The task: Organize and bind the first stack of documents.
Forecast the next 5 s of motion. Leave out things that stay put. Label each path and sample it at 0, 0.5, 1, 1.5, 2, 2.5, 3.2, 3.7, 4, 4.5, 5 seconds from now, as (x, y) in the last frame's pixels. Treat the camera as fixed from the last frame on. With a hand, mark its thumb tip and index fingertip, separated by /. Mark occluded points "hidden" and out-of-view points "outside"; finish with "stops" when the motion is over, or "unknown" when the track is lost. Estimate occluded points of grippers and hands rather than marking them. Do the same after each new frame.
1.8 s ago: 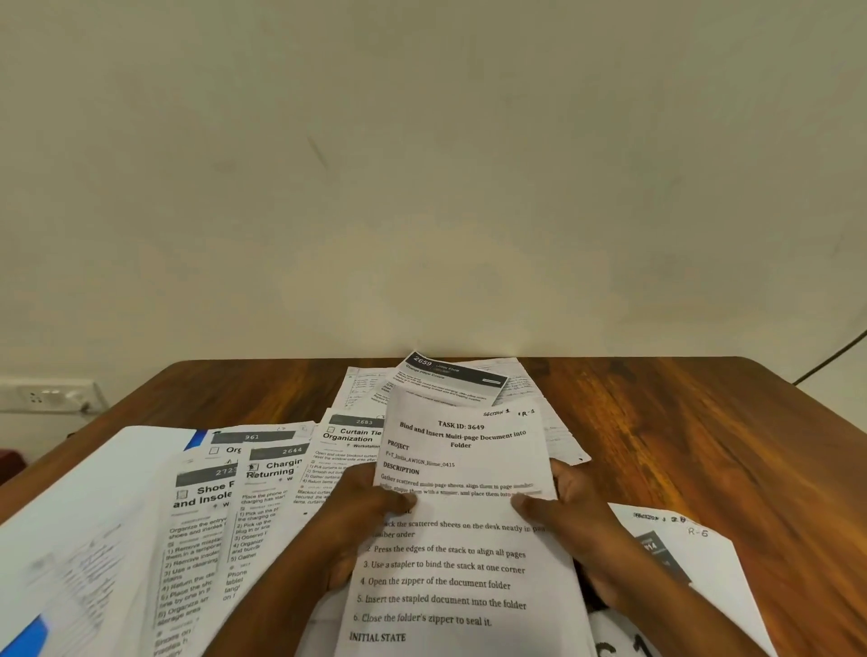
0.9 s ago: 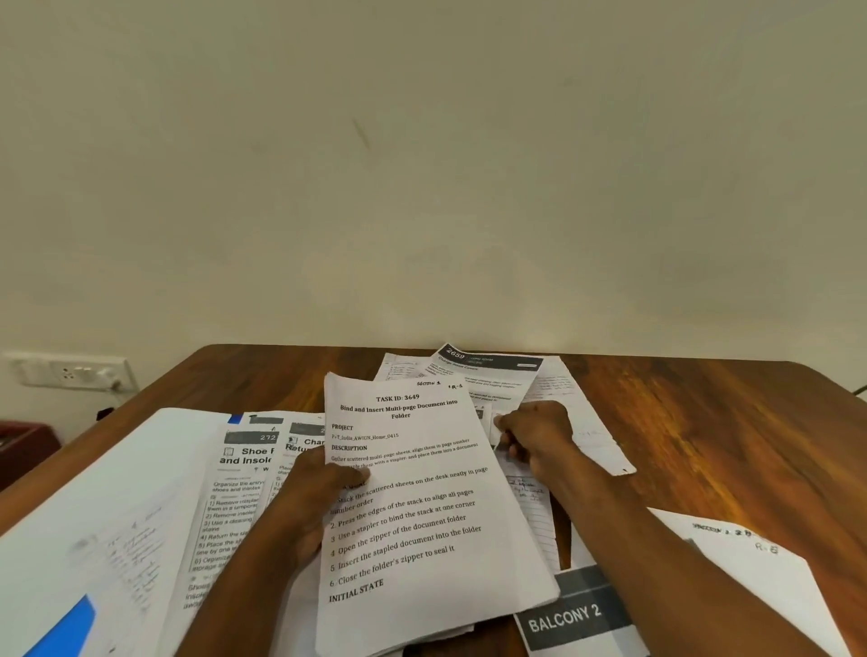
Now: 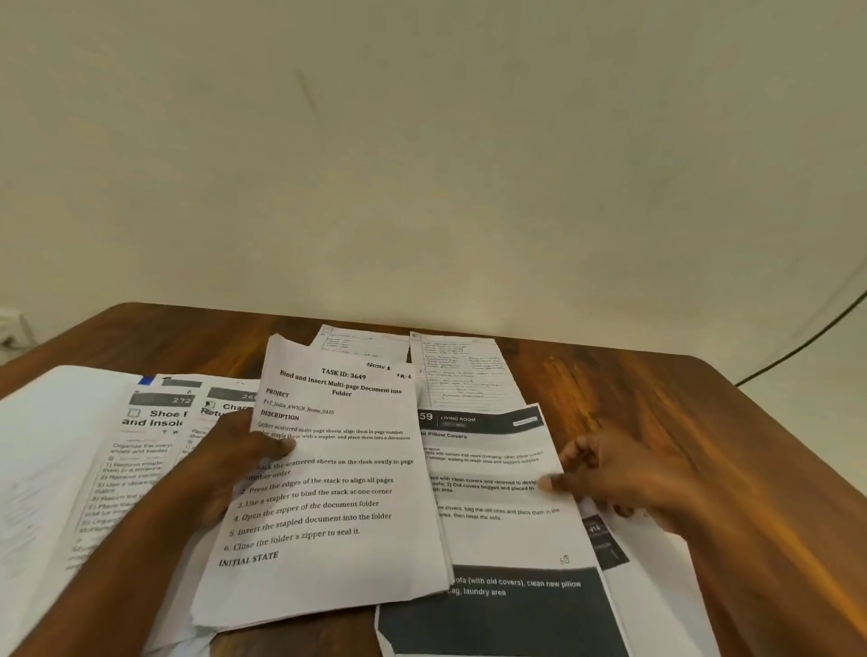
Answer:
paper stack with 'Task ID 3649' cover page: (329, 477) (325, 484) (323, 488) (322, 489) (337, 475) (385, 469) (412, 483) (405, 469) (402, 463) (409, 467) (425, 464)
'2659 Living Room' sheet with dark bands: (499, 531) (504, 520) (507, 520) (508, 516) (536, 467) (622, 353) (561, 440) (542, 439) (539, 461) (531, 510) hidden
left hand: (293, 453)/(304, 429) (296, 453)/(306, 431) (299, 453)/(309, 430) (301, 453)/(310, 430) (304, 450)/(314, 421) (361, 434)/(354, 405) (365, 441)/(366, 410) (354, 421)/(354, 391) (350, 410)/(344, 384) (355, 417)/(354, 393) (365, 420)/(360, 400)
right hand: (544, 486)/(555, 476) (521, 421)/(521, 414) (530, 414)/(524, 414) (524, 415)/(519, 417) (565, 380)/(563, 379) (692, 282)/(690, 279) (551, 345)/(528, 353) (531, 358)/(501, 362) (515, 371)/(487, 377) (511, 375)/(476, 378) (483, 383)/(480, 372)

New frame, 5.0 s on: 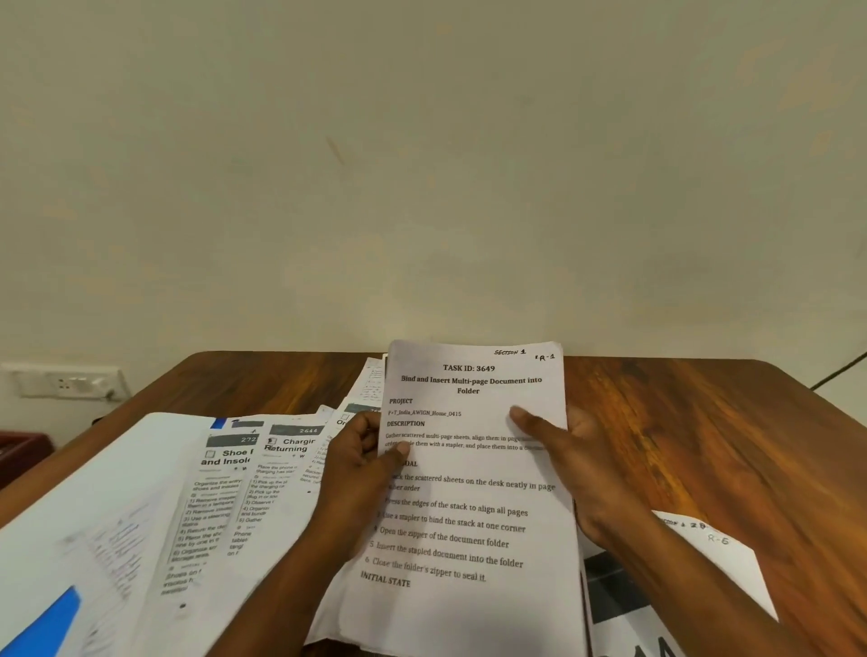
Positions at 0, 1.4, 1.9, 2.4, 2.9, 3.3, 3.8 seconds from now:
paper stack with 'Task ID 3649' cover page: (467, 490) (468, 486) (468, 487) (346, 475) (287, 490) stops
'Curtain Tie-back Organization' sheet: (333, 431) (333, 431) (333, 431) (333, 431) (413, 496) (430, 500) (434, 503)
left hand: (408, 450)/(402, 431) (410, 458)/(412, 433) (427, 477)/(427, 448) (333, 455)/(319, 431) (277, 485)/(269, 458) stops
right hand: (516, 408)/(514, 397) (490, 442)/(499, 418) (506, 432)/(503, 416) (472, 446)/(461, 452) (414, 561)/(417, 502) (435, 557)/(444, 507) (526, 517)/(510, 473)

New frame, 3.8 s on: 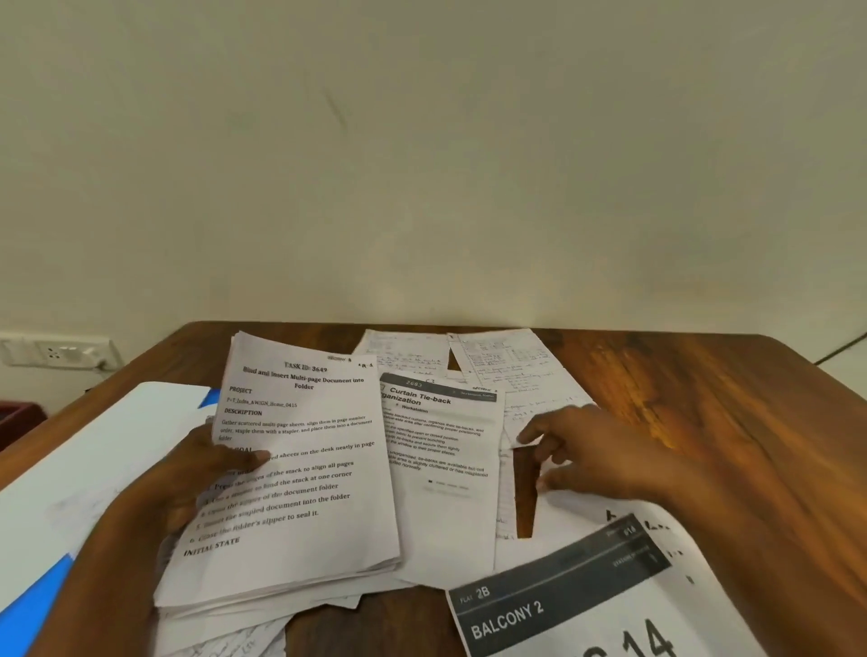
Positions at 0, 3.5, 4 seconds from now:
paper stack with 'Task ID 3649' cover page: (289, 463) hidden (423, 429)
white 'blinkit' sheet with QR code: (684, 569) hidden (723, 341)

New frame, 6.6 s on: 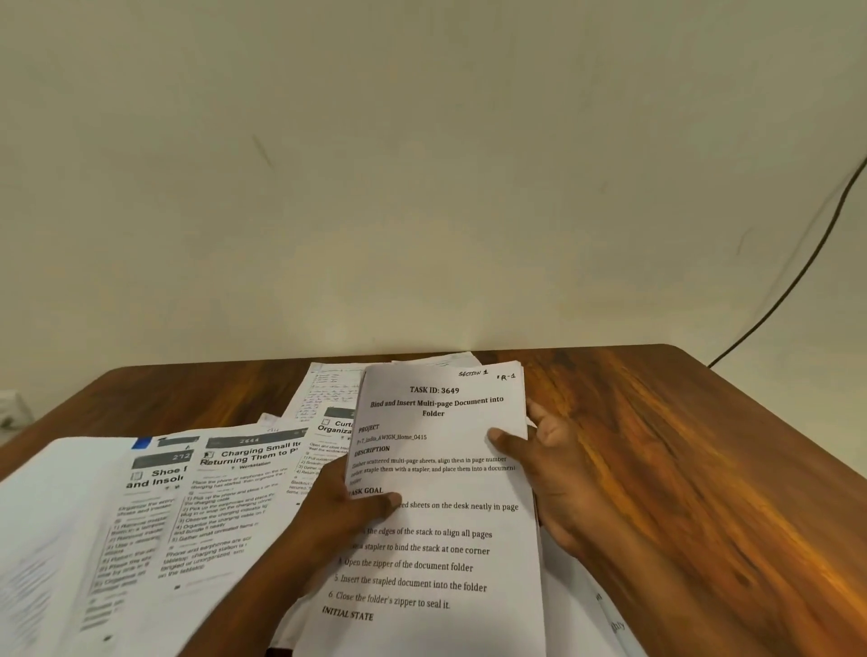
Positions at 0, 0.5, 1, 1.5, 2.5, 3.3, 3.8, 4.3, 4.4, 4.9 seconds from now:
paper stack with 'Task ID 3649' cover page: (431, 522) (439, 512) (452, 505) (442, 485) (399, 504) (371, 496) (372, 503) stops
'Balcony 2 WS 14' sheet with dark header: (569, 616) (569, 616) (569, 616) (569, 616) (544, 618) (482, 438) stops
'Task ID 2723' printed sheet: (612, 623) (612, 623) (612, 623) (612, 623) (612, 623) (612, 623) (568, 655) (544, 650) (549, 640) (566, 584)
left hand: (402, 503)/(394, 474) (410, 488)/(388, 445) (399, 486)/(401, 460) (396, 467)/(397, 449) (363, 497)/(370, 467) (338, 491)/(345, 461) (339, 499)/(350, 470) (345, 499)/(350, 470) (353, 509)/(351, 472) (346, 502)/(349, 465)
right hand: (489, 434)/(489, 403) (503, 432)/(508, 401) (514, 424)/(519, 389) (491, 442)/(486, 419) (524, 537)/(529, 481) (521, 450)/(521, 441) (549, 522)/(548, 475) (540, 525)/(547, 505) (546, 518)/(546, 486) (546, 458)/(553, 453)

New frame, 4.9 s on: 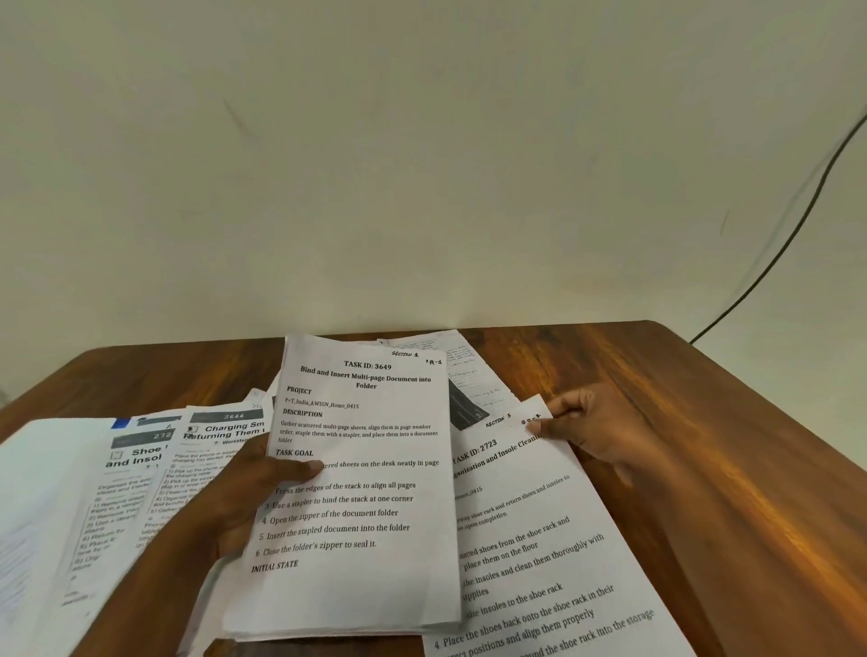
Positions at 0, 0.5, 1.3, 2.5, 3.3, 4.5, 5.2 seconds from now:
paper stack with 'Task ID 3649' cover page: (355, 481) (358, 470) (397, 472) (424, 473) (450, 475) (445, 405) (468, 410)
'Task ID 2723' printed sheet: (542, 549) (565, 494) (573, 445) (555, 480) hidden hidden hidden
left hand: (328, 477)/(332, 441) (332, 477)/(335, 430) (358, 499)/(367, 437) (402, 494)/(388, 442) (406, 460)/(374, 415) (392, 441)/(391, 410) (407, 453)/(406, 428)
right hand: (528, 431)/(534, 427) (575, 357)/(559, 373) (559, 322)/(548, 334) (543, 335)/(508, 343) (513, 380)/(510, 344) (494, 373)/(498, 370) (507, 423)/(506, 402)

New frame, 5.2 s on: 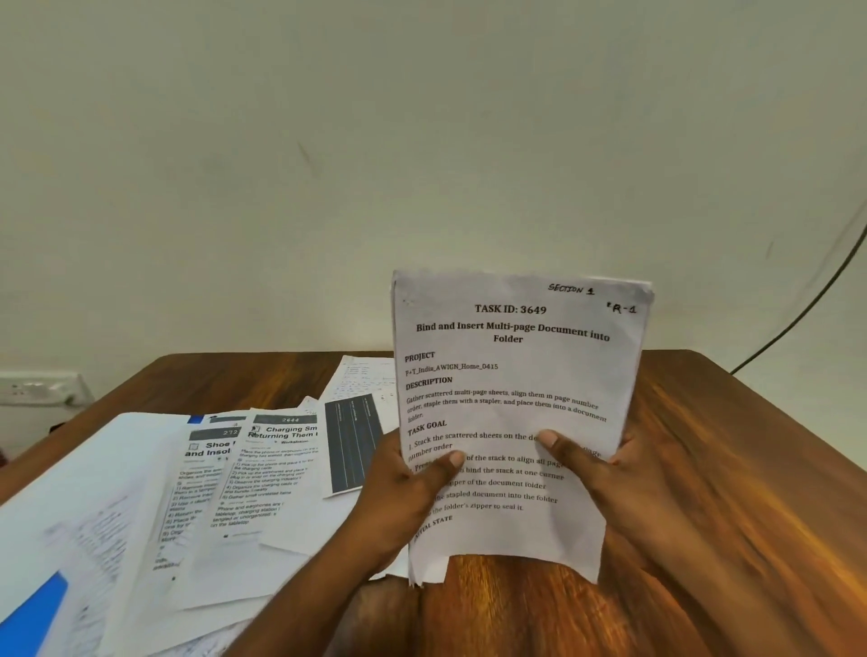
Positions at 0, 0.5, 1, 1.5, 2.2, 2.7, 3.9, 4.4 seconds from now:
paper stack with 'Task ID 3649' cover page: (512, 423) (496, 438) (493, 444) (498, 454) (514, 542) (514, 557) (519, 565) (522, 565)
left hand: (455, 459)/(454, 436) (450, 494)/(444, 467) (454, 523)/(450, 496) (459, 544)/(457, 519) (435, 500)/(436, 476) (448, 493)/(440, 485) (443, 487)/(442, 476) (449, 487)/(447, 480)
right hand: (549, 436)/(549, 417) (531, 476)/(535, 448) (532, 506)/(528, 480) (537, 526)/(537, 500) (568, 519)/(568, 506) (577, 502)/(572, 503) (680, 380)/(708, 342) (687, 362)/(693, 361)

